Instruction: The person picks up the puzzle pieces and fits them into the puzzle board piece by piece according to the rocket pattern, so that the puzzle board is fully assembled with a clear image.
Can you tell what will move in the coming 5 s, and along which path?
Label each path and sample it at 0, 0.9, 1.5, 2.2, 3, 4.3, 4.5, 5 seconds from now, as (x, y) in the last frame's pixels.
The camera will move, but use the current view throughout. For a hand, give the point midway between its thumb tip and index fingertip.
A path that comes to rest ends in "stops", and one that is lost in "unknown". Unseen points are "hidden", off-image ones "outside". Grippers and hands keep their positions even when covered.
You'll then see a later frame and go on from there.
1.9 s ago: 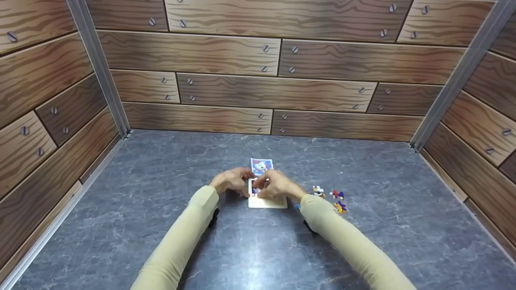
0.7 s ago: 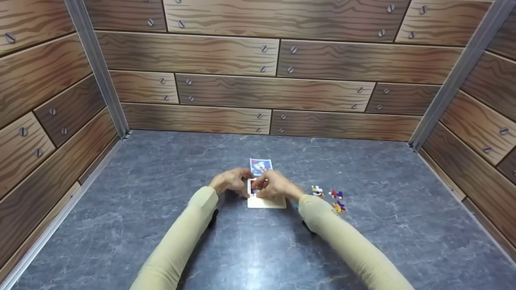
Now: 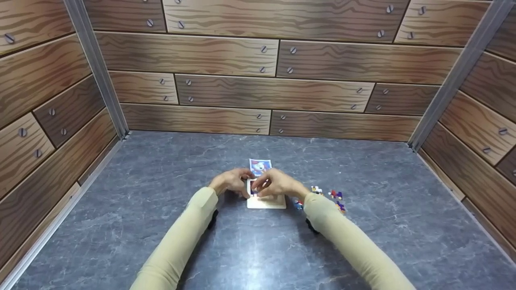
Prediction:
white, black and yellow puzzle piece: (317, 190) (317, 190) (317, 190) (317, 192) (318, 190) (297, 190) (293, 191) (281, 193)
right hand: (265, 195) (295, 190) (311, 192) (321, 193) (321, 196) (300, 191) (296, 192) (286, 193)

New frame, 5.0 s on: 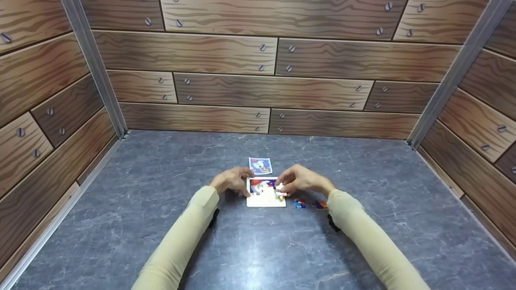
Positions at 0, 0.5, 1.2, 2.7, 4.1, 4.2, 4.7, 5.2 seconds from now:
white, black and yellow puzzle piece: (281, 191) (271, 191) (264, 190) stops
right hand: (285, 192) (277, 192) (271, 193) (271, 196) (285, 186) (288, 187) (305, 188) (320, 189)

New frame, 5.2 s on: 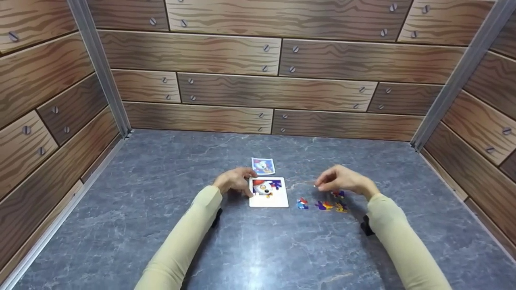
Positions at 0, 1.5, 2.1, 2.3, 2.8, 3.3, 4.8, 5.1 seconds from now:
red and purple puzzle piece: (338, 194) (337, 192) (336, 191) (332, 191) (319, 187) (306, 189) (279, 189) (277, 190)
right hand: (323, 190) (342, 196) (342, 195) (337, 192) (324, 188) (311, 190) (285, 191) (284, 192)

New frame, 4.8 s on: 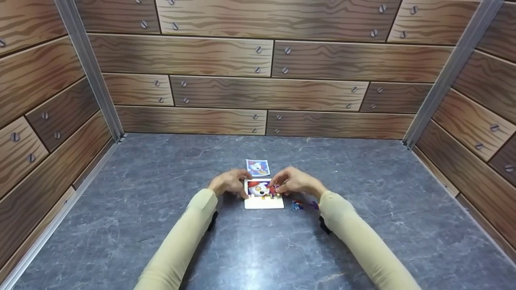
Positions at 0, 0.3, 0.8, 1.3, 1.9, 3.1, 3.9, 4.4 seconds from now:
blue and red puzzle piece: (298, 205) (298, 205) (298, 205) (298, 205) (298, 205) (297, 204) (292, 199) (281, 198)
right hand: (280, 192) (279, 193) (279, 193) (279, 197) (278, 197) (302, 208) (296, 201) (286, 197)

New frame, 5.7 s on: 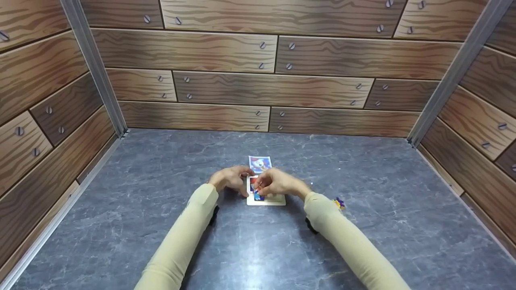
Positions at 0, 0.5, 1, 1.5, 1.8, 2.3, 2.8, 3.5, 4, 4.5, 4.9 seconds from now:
right hand: (266, 195) (264, 197) (263, 200) (263, 200) (263, 200) (264, 199) (271, 195) (295, 194) (313, 201) (324, 204) (325, 205)

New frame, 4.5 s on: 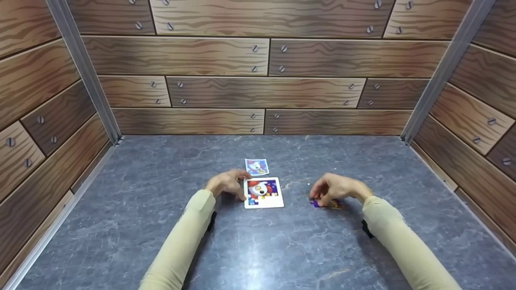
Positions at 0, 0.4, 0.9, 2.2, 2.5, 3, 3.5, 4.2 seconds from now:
purple and orange puzzle piece: (318, 203) (319, 203) (319, 203) (312, 201) (303, 199) (290, 198) (280, 198) (267, 200)
right hand: (321, 204) (323, 205) (322, 206) (315, 202) (307, 199) (295, 198) (286, 199) (274, 199)

